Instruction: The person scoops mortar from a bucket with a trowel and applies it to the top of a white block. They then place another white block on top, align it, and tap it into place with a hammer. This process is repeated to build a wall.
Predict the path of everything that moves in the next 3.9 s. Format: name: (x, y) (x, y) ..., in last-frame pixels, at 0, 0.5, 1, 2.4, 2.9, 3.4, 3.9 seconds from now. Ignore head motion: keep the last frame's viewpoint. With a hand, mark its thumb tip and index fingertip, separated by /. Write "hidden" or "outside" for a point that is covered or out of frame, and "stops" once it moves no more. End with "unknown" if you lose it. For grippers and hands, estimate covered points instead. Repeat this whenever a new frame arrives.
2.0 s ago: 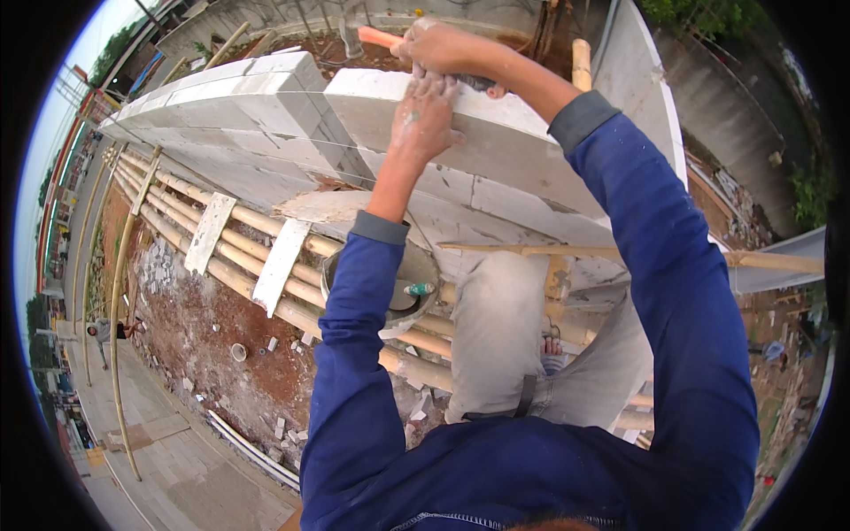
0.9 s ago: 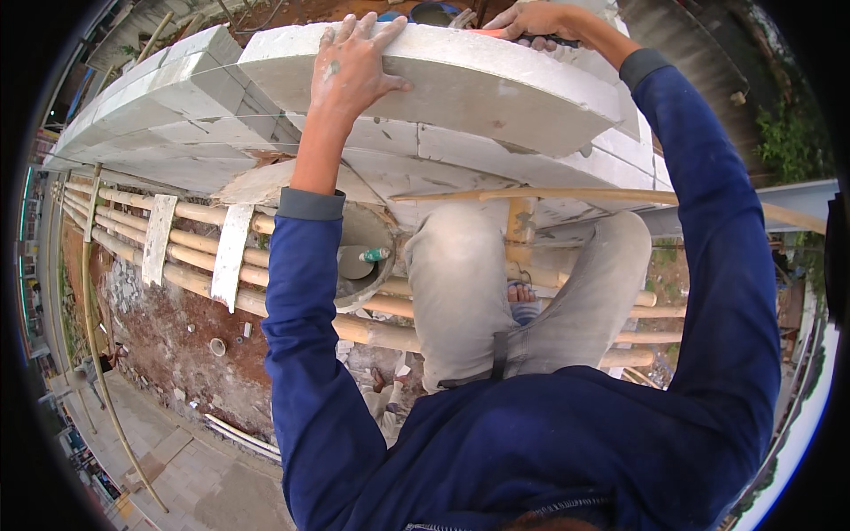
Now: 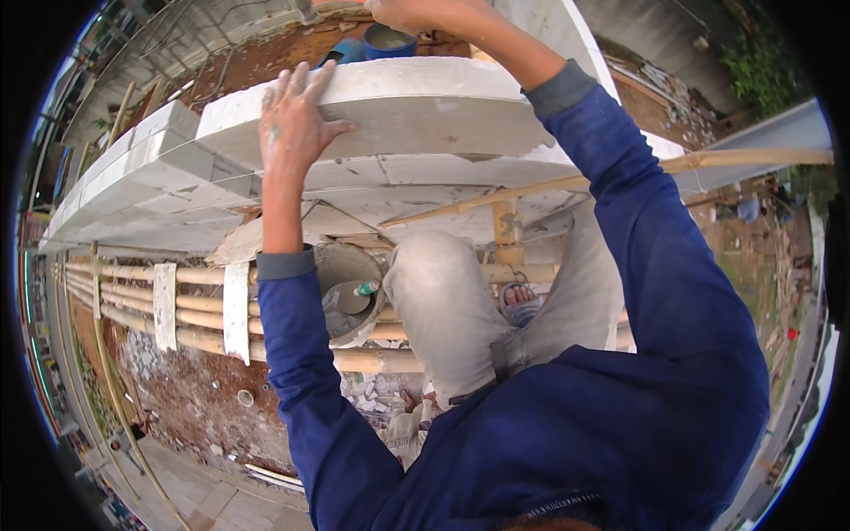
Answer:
claw hammer with orange handle: (353, 3) (571, 79) hidden (506, 54) (401, 48) (341, 52) (450, 2)
left hand: (346, 122)/(331, 61) (349, 122)/(339, 57) (440, 123)/(459, 51) (449, 116)/(462, 52) (347, 115)/(331, 65) (357, 113)/(337, 62) (352, 120)/(319, 68)
right hand: (374, 1)/outside (593, 113)/(599, 79) (574, 15)/(571, 12) (528, 56)/(516, 56) (420, 45)/(397, 49) (362, 56)/(339, 61) (480, 38)/outside

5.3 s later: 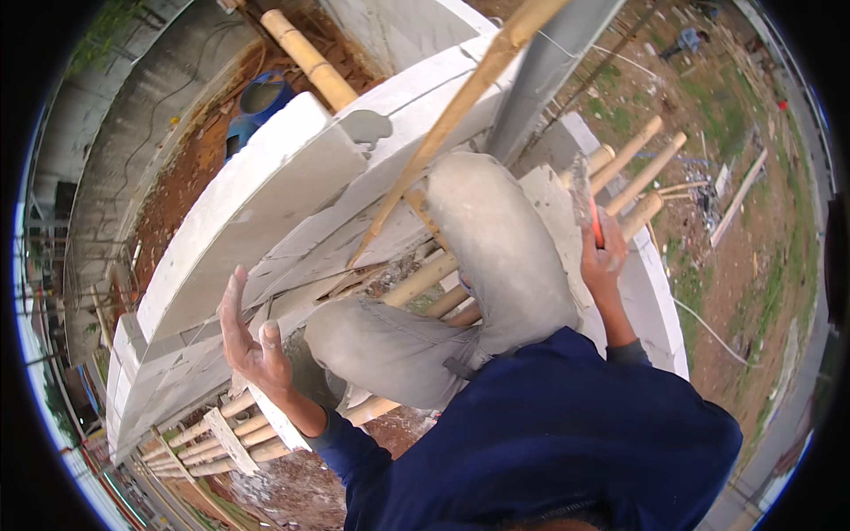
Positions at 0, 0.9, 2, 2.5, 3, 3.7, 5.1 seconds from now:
claw hammer with orange handle: (594, 220) hidden hidden hidden hidden hidden (564, 254)
white lightweight concrete block: hidden hidden hidden (416, 425) (416, 425) (444, 444) hidden
left hand: (269, 320)/(229, 278) (464, 428)/(460, 429) (500, 391)/(494, 393) (493, 384)/(486, 387) (475, 382)/(468, 406) (513, 443)/(513, 461) unknown
right hand: (587, 224)/(597, 209) (374, 250)/(374, 251) (371, 316)/(365, 313) (372, 307)/(365, 304) (368, 303)/(362, 300) (385, 345)/(370, 334) unknown

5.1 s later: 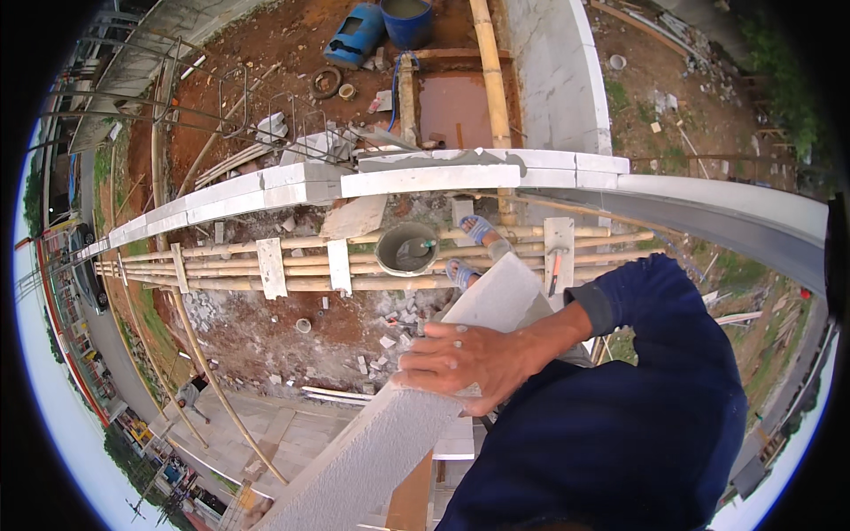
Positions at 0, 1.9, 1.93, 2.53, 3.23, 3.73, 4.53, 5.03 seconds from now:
white lightweight concrete block: (412, 405) (534, 254) (534, 253) (510, 216) (373, 139) (407, 150) (429, 152) (446, 152)
left hand: (291, 492)/(264, 477) (478, 159)/(476, 151) (477, 153)/(473, 142) (419, 186)/(376, 187) (432, 181)/(383, 181) (434, 181)/(383, 181) (422, 188)/(373, 186) (411, 187)/(365, 182)
right hand: (461, 404)/(399, 377) (570, 358)/(593, 332) (569, 358)/(592, 331) (586, 320)/(606, 275) (462, 157)/(449, 120) (462, 168)/(448, 135) (439, 159)/(450, 143) (431, 160)/(442, 148)

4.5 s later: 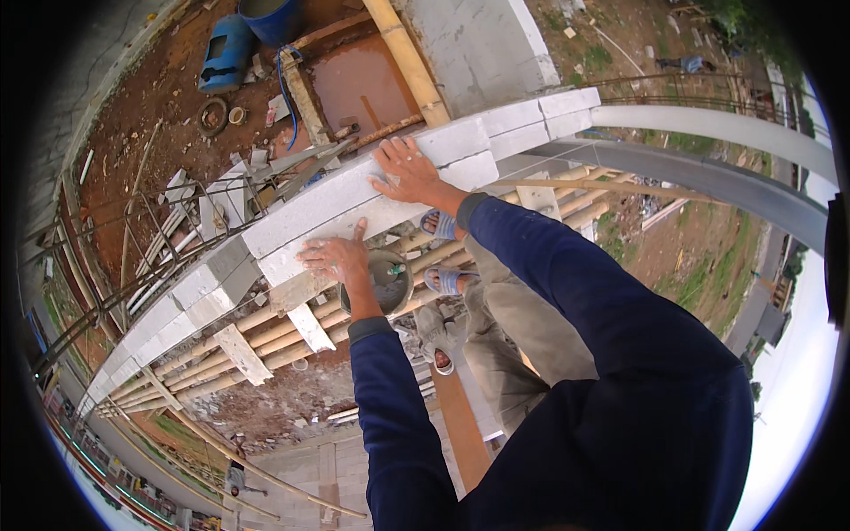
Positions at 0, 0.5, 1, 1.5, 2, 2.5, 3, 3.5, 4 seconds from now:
claw hammer with orange handle: (545, 234) (545, 234) (545, 234) (537, 247) (542, 265) (546, 143) (517, 199) (481, 192) (337, 189)
white lightweight concrete block: (359, 190) (369, 180) (391, 156) (377, 153) (403, 167) (403, 158) (368, 180) (347, 191) (318, 200)
left hand: (364, 223)/(302, 248) (350, 229)/(291, 246) (337, 179)/(318, 176) (335, 178)/(312, 176) (347, 178)/(325, 178) (347, 175)/(324, 178) (355, 174)/(334, 173) (366, 169)/(347, 168) (375, 168)/(354, 165)
right hand: (372, 180)/(378, 151) (363, 187)/(371, 162) (406, 242)/(398, 214) (533, 254)/(545, 246) (545, 279)/(546, 277) (531, 158)/(526, 169) (498, 220)/(495, 210) (473, 217)/(468, 217) (356, 211)/(356, 201)

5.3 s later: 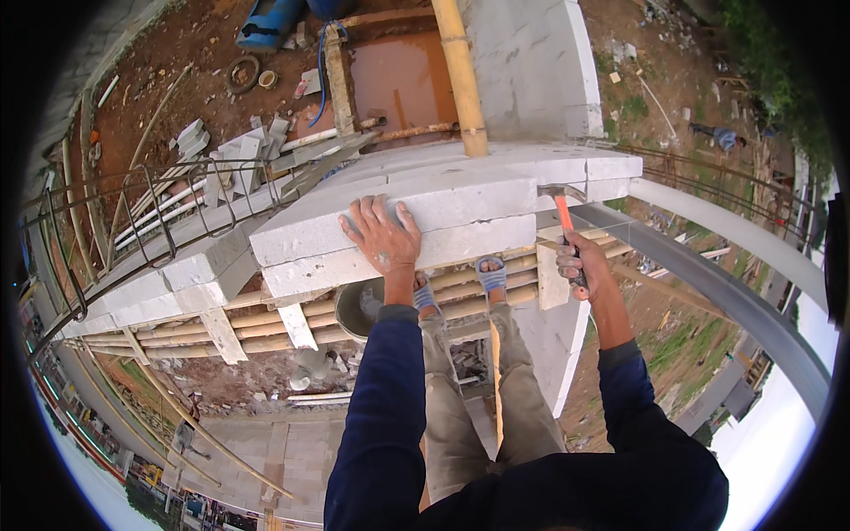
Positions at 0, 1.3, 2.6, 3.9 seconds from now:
claw hammer with orange handle: (566, 223) (515, 240) (499, 265) (483, 246)
right hand: (568, 229)/(563, 241) (520, 270)/(522, 267) (494, 284)/(501, 268) (485, 283)/(480, 261)

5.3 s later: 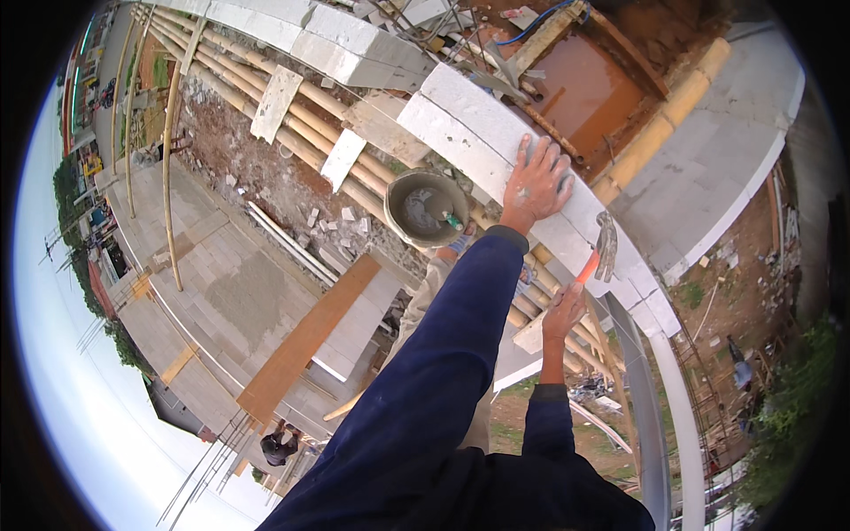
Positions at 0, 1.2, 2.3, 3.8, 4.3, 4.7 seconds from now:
claw hammer with orange handle: (588, 268) (599, 278) (564, 305) (590, 279) (579, 271) (580, 274)
white lightweight concrete block: (518, 139) hidden (541, 139) (584, 145) stops
right hand: (574, 282)/(558, 290) (587, 288)/(570, 302) (553, 310)/(555, 319) (571, 297)/(576, 288) (564, 289)/(555, 280) (565, 288)/(554, 285)

